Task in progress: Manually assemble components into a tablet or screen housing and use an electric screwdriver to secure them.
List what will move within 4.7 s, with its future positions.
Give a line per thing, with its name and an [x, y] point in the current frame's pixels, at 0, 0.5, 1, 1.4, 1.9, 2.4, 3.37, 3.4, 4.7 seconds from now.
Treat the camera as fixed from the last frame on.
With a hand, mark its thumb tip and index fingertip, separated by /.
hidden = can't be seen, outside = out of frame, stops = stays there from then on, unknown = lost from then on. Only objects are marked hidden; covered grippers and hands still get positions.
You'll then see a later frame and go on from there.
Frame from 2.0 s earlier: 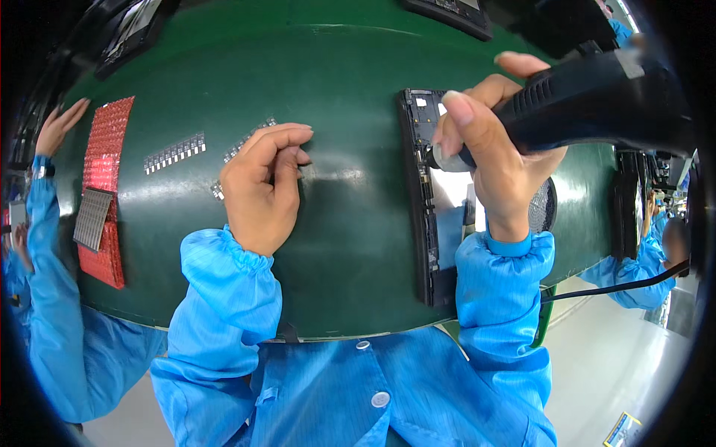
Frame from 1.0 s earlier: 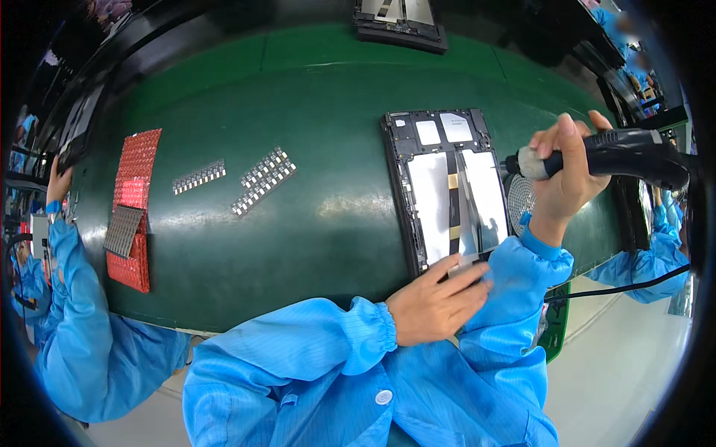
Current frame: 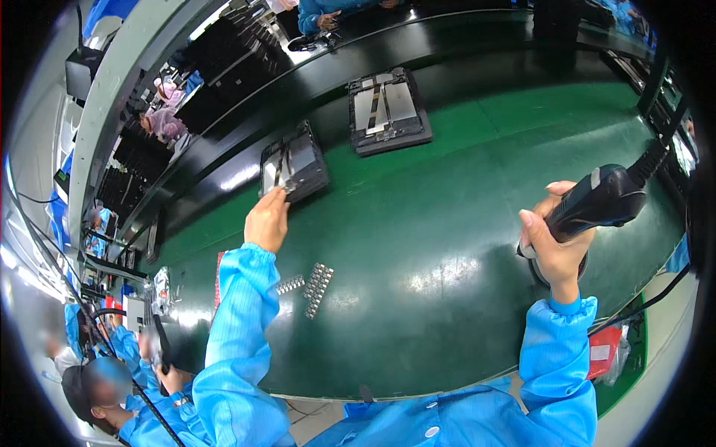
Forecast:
black electric screwdriver: [587, 207] [567, 217] [567, 210] [602, 198] [626, 194] [623, 193] [613, 193] [612, 192] [467, 195]
open tablet housing: [387, 110] [389, 108] [388, 105] [438, 223] [444, 284] [454, 276] [451, 272] [451, 272] [449, 290]
left hand: [290, 207]/[288, 192] [370, 162]/[379, 134] [378, 144]/[378, 130] [413, 313]/[433, 277] [428, 377]/[420, 341] [418, 327]/[397, 279] [480, 364]/[488, 331] [482, 365]/[489, 334] [393, 279]/[394, 275]
right hand: [528, 213]/[553, 183] [509, 234]/[532, 200] [514, 224]/[534, 197] [544, 206]/[564, 179] [574, 196]/[591, 183] [554, 204]/[574, 180] [554, 204]/[572, 187] [552, 203]/[570, 186] [395, 247]/[406, 210]

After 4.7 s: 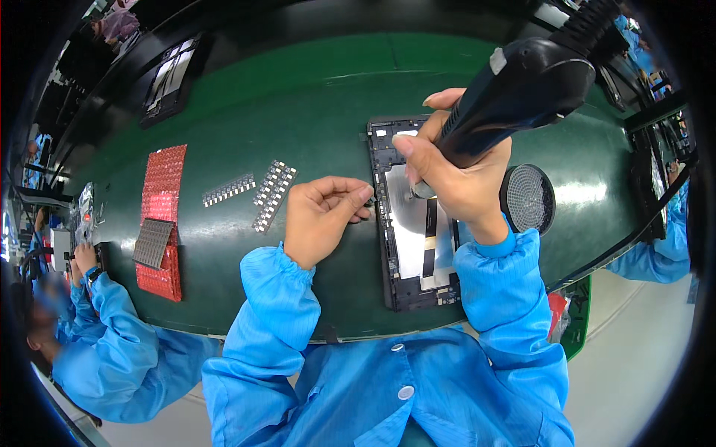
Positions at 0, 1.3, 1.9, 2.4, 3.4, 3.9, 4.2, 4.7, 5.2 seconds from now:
black electric screwdriver: [509, 101] [476, 84] [437, 91] [623, 177] [608, 171] [608, 168] [617, 156] [515, 93] [479, 67]
left hand: [367, 190]/[367, 186] [383, 188]/[374, 181] [375, 183]/[373, 174] [370, 189]/[359, 189] [363, 191]/[355, 196] [355, 185]/[353, 189] [379, 185]/[373, 192] [388, 181]/[377, 190] [386, 183]/[377, 191]
right hand: [401, 141]/[426, 98] [363, 142]/[384, 96] [348, 158]/[369, 107] [572, 159]/[590, 152] [548, 158]/[565, 149] [548, 155]/[566, 145] [548, 140]/[575, 120] [415, 124]/[437, 90] [380, 111]/[401, 81]

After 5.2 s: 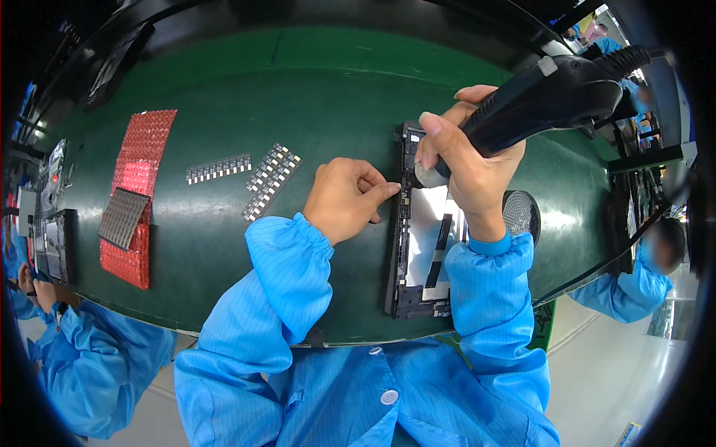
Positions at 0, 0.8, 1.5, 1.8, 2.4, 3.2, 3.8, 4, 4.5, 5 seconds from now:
black electric screwdriver: [531, 106] [525, 120] [525, 113] [581, 161] [546, 187] [560, 186] [563, 187] [563, 186] [560, 186] [540, 186]
open tablet housing: [434, 223] [434, 223] [434, 223] [444, 218] [349, 26] [277, 27] stops
double-row strip of small circuit boards: [271, 180] [271, 180] [271, 180] [271, 180] [273, 178] [277, 175] [286, 200] [296, 194] [291, 197] [291, 197]
left hand: [394, 189]/[381, 195] [398, 188]/[384, 196] [395, 185]/[383, 194] [421, 310]/[427, 293] [325, 71]/[329, 52] [262, 203]/[238, 182] [264, 198]/[263, 189] [270, 195]/[265, 188] [258, 179]/[252, 169] [413, 171]/[413, 162]
right hand: [428, 119]/[452, 95] [411, 136]/[440, 101] [420, 127]/[444, 102] [521, 130]/[548, 107] [487, 178]/[511, 161] [500, 174]/[525, 160] [502, 176]/[526, 159] [507, 175]/[529, 159] [504, 181]/[525, 164] [496, 177]/[514, 162]

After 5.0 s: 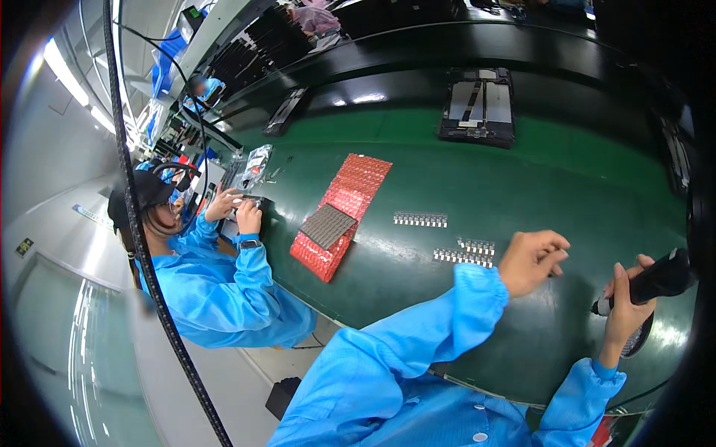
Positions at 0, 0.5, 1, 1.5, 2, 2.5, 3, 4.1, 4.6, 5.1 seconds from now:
black electric screwdriver: [652, 280] [653, 284] [649, 287] [654, 281] [649, 284] [648, 286] [652, 296] [604, 275] [653, 273] hidden
open tablet housing: [677, 156] [677, 156] [677, 156] [677, 156] [677, 156] [677, 156] [677, 156] [652, 143] [606, 197] [585, 289]
left hand: [561, 254]/[563, 246] [558, 260]/[573, 255] [556, 265]/[571, 261] [553, 266]/[569, 260] [552, 263]/[567, 254] [553, 264]/[565, 254] [554, 264]/[564, 257] [622, 151]/[638, 134] [551, 242]/[579, 221] [523, 388]/[558, 346]
right hand: [620, 268]/[637, 255] [628, 268]/[642, 253] [632, 268]/[649, 241] [613, 279]/[642, 250] [609, 277]/[630, 269] [607, 281]/[627, 272] [607, 283]/[628, 273] [593, 295]/[616, 269] [637, 284]/[648, 280] unknown

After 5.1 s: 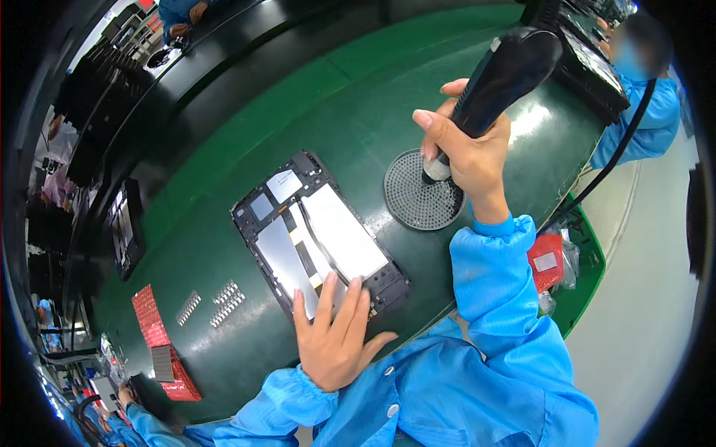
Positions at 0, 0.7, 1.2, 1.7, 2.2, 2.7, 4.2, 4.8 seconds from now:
black electric screwdriver: [498, 84] [480, 91] [471, 91] [485, 121] [272, 158] [213, 159] [494, 102] [497, 114]
left hand: [384, 340]/[359, 294] [393, 314]/[382, 276] [331, 315]/[342, 306] [258, 289]/[252, 282] [271, 246]/[269, 243] [275, 246]/[273, 249] [272, 251]/[260, 257] [266, 253]/[253, 260]
right hand: [420, 114]/[441, 91] [401, 128]/[420, 92] [396, 132]/[414, 106] [414, 136]/[435, 91] [229, 230]/[232, 169] [196, 238]/[196, 203] [410, 137]/[434, 96] [413, 147]/[433, 122]

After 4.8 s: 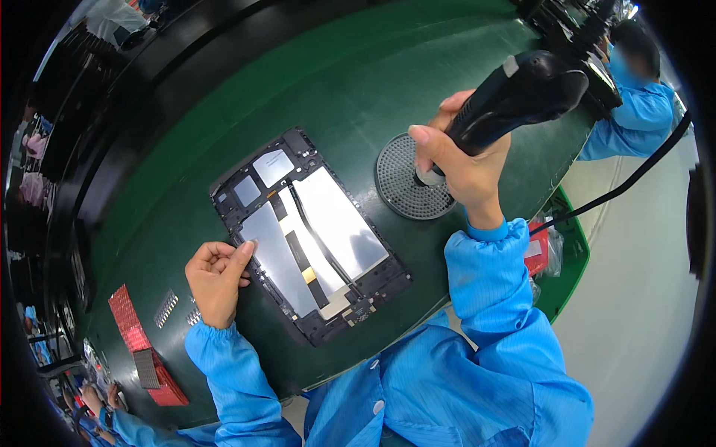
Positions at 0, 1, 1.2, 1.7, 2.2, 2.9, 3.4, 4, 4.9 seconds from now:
black electric screwdriver: [509, 103] [160, 141] [165, 146] [168, 145] [174, 157] [164, 168] [252, 100] [408, 109] [385, 142]
open tablet housing: [309, 235] [309, 235] [309, 235] [309, 235] [309, 235] [309, 235] [309, 235] [217, 135] hidden
left hand: [248, 245]/[235, 253] [244, 238]/[249, 240] [244, 236]/[250, 239] [244, 236]/[251, 239] [245, 237]/[251, 240] [245, 237]/[251, 241] [242, 242]/[244, 240] [234, 201]/[227, 184] unknown
right hand: [417, 131]/[440, 106] [157, 233]/[148, 193] [160, 227]/[160, 194] [164, 228]/[164, 196] [174, 237]/[163, 207] [173, 250]/[162, 224] [205, 155]/[203, 107] [323, 159]/[343, 113] [321, 191]/[335, 140]

